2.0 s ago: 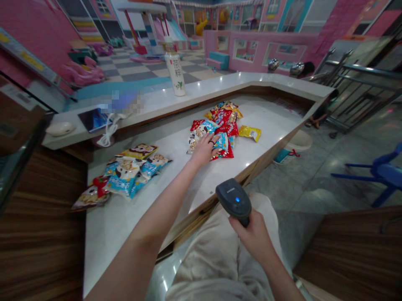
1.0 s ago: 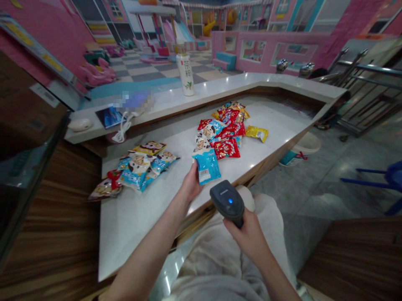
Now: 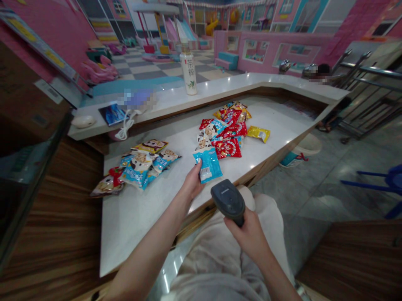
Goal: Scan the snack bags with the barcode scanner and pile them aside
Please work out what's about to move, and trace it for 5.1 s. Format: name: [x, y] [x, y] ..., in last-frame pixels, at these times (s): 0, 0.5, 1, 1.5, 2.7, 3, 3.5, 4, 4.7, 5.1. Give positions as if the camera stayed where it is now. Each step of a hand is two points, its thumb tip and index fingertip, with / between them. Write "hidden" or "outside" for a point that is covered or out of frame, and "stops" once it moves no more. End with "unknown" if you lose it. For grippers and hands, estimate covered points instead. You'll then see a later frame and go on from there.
dark gray barcode scanner: [229, 201] [230, 201] [235, 201] [238, 200] [228, 200] [229, 200] [228, 200] [226, 200] [233, 200] [232, 201]
blue snack bag: [209, 166] [181, 139] [174, 146] stops
red snack bag: [227, 148] [227, 148] [227, 148] [232, 149] [213, 156] [207, 159] [205, 159] [201, 158] [192, 156] [172, 170]
left hand: [202, 159]/[209, 160] [187, 144]/[182, 137] [215, 153]/[214, 141] [230, 156]/[231, 146] unknown
right hand: [228, 217]/[225, 210] [230, 217]/[228, 213] [234, 216]/[232, 211] [237, 216]/[235, 214] [227, 216]/[225, 212] [228, 216]/[226, 212] [227, 217]/[224, 213] [225, 217]/[222, 212] [231, 218]/[228, 214] [231, 217]/[228, 213]

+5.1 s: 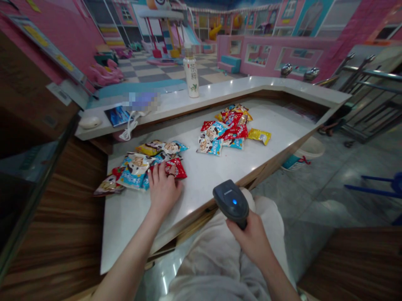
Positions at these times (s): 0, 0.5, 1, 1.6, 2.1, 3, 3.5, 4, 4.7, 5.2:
dark gray barcode scanner: [231, 202] [236, 199] [240, 196] [230, 189] [228, 187] [236, 189] [236, 188] [236, 189] [230, 190] [229, 190]
blue snack bag: [210, 146] [214, 145] [218, 150] [217, 157] [216, 157] [164, 144] [157, 149] stops
blue snack bag: [216, 130] [216, 130] [210, 139] [208, 141] [208, 141] [208, 141] [208, 141] [210, 141] [214, 163] [214, 164]
left hand: [180, 179]/[177, 165] [213, 156]/[214, 141] [216, 156]/[218, 148] [209, 154]/[216, 152] [210, 153]/[218, 152] [168, 154]/[162, 140] [206, 153]/[199, 138] [215, 150]/[210, 138] [206, 157]/[212, 157] [207, 157]/[214, 156]
right hand: [230, 218]/[227, 215] [234, 214]/[233, 213] [238, 211]/[237, 209] [228, 201]/[227, 198] [226, 200]/[226, 196] [234, 201]/[234, 199] [234, 202]/[234, 199] [235, 203]/[233, 199] [228, 205]/[227, 200] [226, 204]/[225, 200]

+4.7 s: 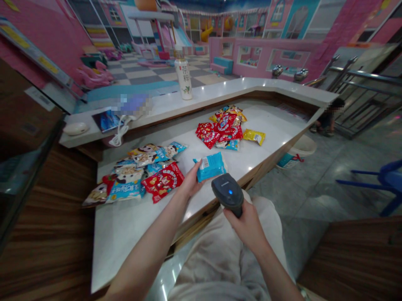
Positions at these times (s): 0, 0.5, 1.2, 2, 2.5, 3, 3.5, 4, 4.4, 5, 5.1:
dark gray barcode scanner: [227, 193] [226, 193] [227, 194] [226, 194] [227, 194] [233, 195] [232, 194] [237, 193] [236, 194] stops
blue snack bag: [210, 166] [210, 167] [210, 168] [208, 167] [209, 167] [184, 153] [126, 165] [134, 163] stops
red snack bag: [210, 136] [210, 136] [210, 136] [210, 136] [210, 136] [210, 136] [210, 136] [210, 134] [208, 143] [208, 165] [209, 165]
left hand: [202, 160]/[208, 160] [203, 160]/[210, 159] [203, 161]/[211, 158] [202, 161]/[208, 161] [203, 160]/[208, 158] [180, 151]/[180, 146] [162, 157]/[147, 146] [216, 147]/[210, 131] [211, 151]/[210, 139] [196, 165]/[201, 162] [197, 165]/[201, 163]
right hand: [226, 209]/[225, 204] [224, 209]/[222, 204] [226, 209]/[224, 206] [224, 210]/[222, 204] [225, 210]/[223, 206] [230, 211]/[229, 208] [230, 209]/[229, 207] [235, 207]/[234, 205] [235, 209]/[234, 208] [232, 212]/[230, 209] [232, 212]/[231, 209]

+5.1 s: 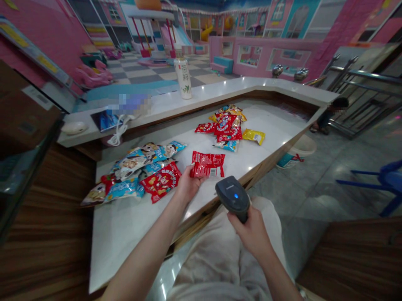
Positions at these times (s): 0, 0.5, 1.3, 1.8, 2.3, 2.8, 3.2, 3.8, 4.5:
dark gray barcode scanner: [233, 197] [230, 198] [233, 198] [230, 198] [237, 195] [241, 192] [240, 194] [236, 196] [236, 195]
red snack bag: [208, 165] [207, 163] [198, 159] [134, 156] [134, 150] stops
red snack bag: [229, 125] [229, 125] [229, 125] [229, 125] [229, 125] [228, 124] [216, 131] [209, 160] [211, 163]
left hand: [196, 165]/[201, 163] [202, 167]/[202, 165] [189, 163]/[190, 163] [154, 165]/[143, 150] [207, 152]/[204, 135] [232, 130]/[223, 120] [213, 138]/[212, 132] [203, 160]/[209, 159] [206, 163]/[212, 162]
right hand: [231, 213]/[230, 209] [229, 211]/[227, 208] [230, 213]/[230, 211] [228, 212]/[228, 211] [235, 209]/[233, 208] [241, 206]/[238, 202] [238, 207]/[236, 204] [233, 210]/[233, 209] [233, 208]/[232, 206]

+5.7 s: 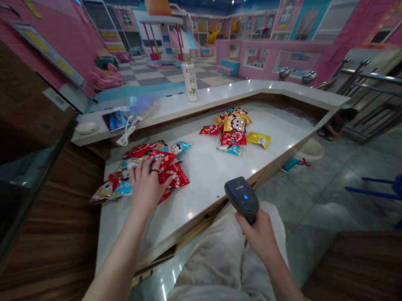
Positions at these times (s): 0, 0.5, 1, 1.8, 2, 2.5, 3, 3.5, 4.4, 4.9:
dark gray barcode scanner: [242, 198] [246, 197] [250, 196] [237, 200] [233, 200] [233, 200] [239, 199] [246, 198] [244, 197] [239, 196]
red snack bag: [233, 139] [233, 139] [237, 138] [215, 161] [215, 161] [216, 162] [205, 147] [192, 152] [188, 151] [188, 151]
blue snack bag: [231, 149] [231, 149] [231, 149] [231, 149] [231, 149] [231, 149] [231, 149] [231, 149] [222, 156] [222, 160]
left hand: [171, 175]/[162, 158] [223, 159]/[220, 142] [239, 144]/[237, 133] [204, 157]/[215, 155] [205, 157]/[216, 156] [206, 157]/[216, 155] [209, 156]/[204, 148] [209, 157]/[205, 146] [216, 152]/[223, 153] [219, 156]/[225, 156]
right hand: [239, 212]/[236, 210] [243, 211]/[241, 208] [248, 209]/[245, 205] [235, 215]/[233, 210] [231, 215]/[229, 208] [231, 215]/[228, 208] [236, 214]/[235, 211] [244, 212]/[240, 205] [242, 211]/[240, 204] [237, 209]/[236, 207]

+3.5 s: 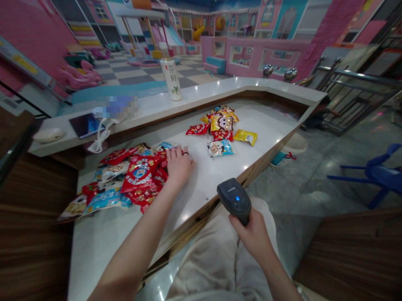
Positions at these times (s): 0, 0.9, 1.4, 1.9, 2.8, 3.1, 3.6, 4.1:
dark gray barcode scanner: [234, 200] [233, 198] [228, 198] [226, 198] [229, 199] [234, 197] [236, 193] [231, 200]
blue snack bag: [220, 148] [209, 157] [210, 161] [181, 160] [123, 157] [116, 164] stops
red snack bag: [198, 130] [198, 130] [198, 130] [198, 130] [198, 130] [198, 130] [201, 130] [210, 160]
left hand: [196, 159]/[192, 148] [203, 153]/[210, 154] [206, 157]/[213, 157] unknown
right hand: [232, 214]/[229, 207] [231, 213]/[229, 207] [226, 212]/[225, 209] [225, 212]/[223, 207] [227, 214]/[225, 210] [232, 211]/[229, 207] [234, 207]/[232, 204] [230, 215]/[228, 211]

